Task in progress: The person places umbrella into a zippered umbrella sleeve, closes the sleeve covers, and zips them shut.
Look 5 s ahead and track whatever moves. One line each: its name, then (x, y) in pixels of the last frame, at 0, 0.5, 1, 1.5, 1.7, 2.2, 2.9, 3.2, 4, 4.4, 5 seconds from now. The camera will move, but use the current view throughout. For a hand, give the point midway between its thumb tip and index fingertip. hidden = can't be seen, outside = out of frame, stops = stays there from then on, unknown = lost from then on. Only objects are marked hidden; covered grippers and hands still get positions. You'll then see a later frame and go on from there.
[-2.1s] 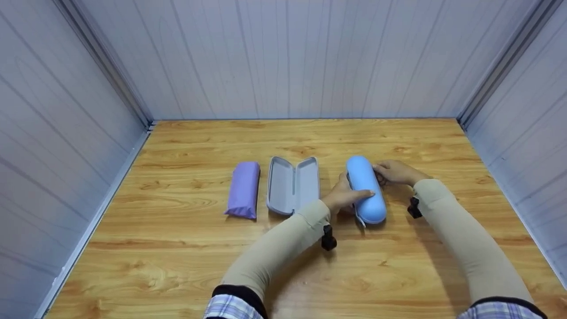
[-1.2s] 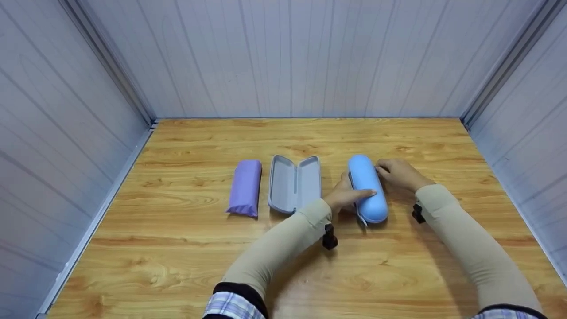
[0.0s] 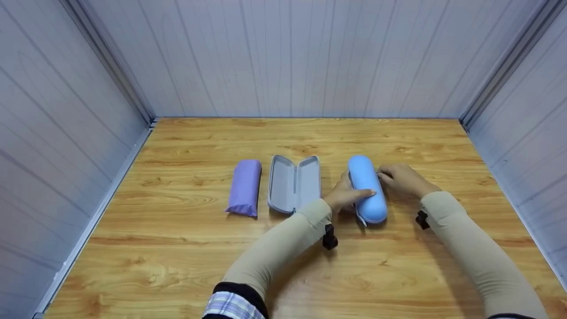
right hand: (374, 175) (376, 179) (379, 184) (378, 187) (379, 188) (381, 192) (382, 198) (383, 200) (385, 205) (388, 209) (387, 213)

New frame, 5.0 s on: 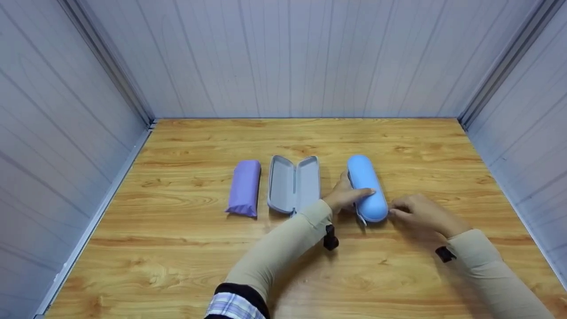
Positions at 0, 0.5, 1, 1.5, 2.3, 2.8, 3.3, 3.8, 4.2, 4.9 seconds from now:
right hand: (386, 212) (386, 214) (387, 219) (389, 222) (381, 227) (374, 229) (375, 227) (386, 209) (383, 193) (372, 170)

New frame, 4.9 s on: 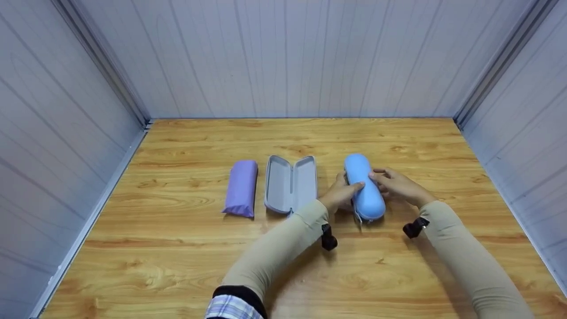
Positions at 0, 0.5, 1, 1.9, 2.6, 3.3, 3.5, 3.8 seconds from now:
left hand: (354, 175) (354, 175) (356, 176) (374, 216) (372, 219) (370, 220) stops

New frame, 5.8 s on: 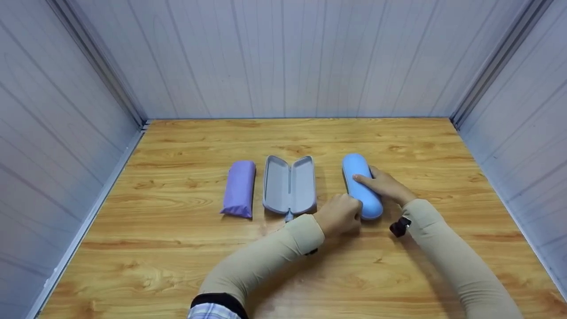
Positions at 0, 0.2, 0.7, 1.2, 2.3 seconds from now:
left hand: (352, 217) (349, 213) (346, 207) (346, 204) (342, 204)

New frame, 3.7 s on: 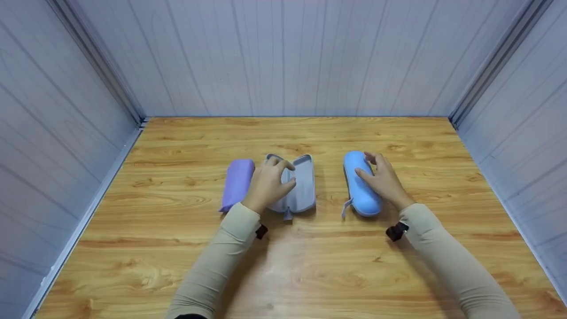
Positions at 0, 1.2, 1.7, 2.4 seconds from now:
left hand: (291, 173) (260, 175) (257, 180) (257, 183)
right hand: (358, 158) (338, 156) (329, 158) (305, 163)

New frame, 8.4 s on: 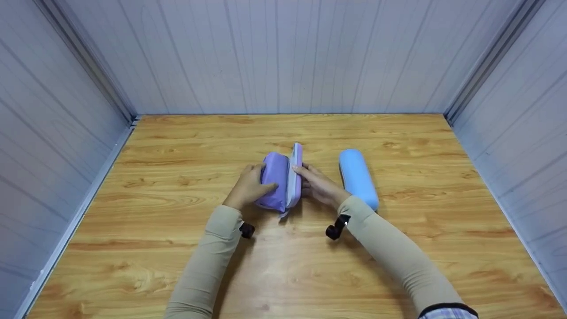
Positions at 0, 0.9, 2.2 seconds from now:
left hand: (268, 172) (272, 187) (279, 204)

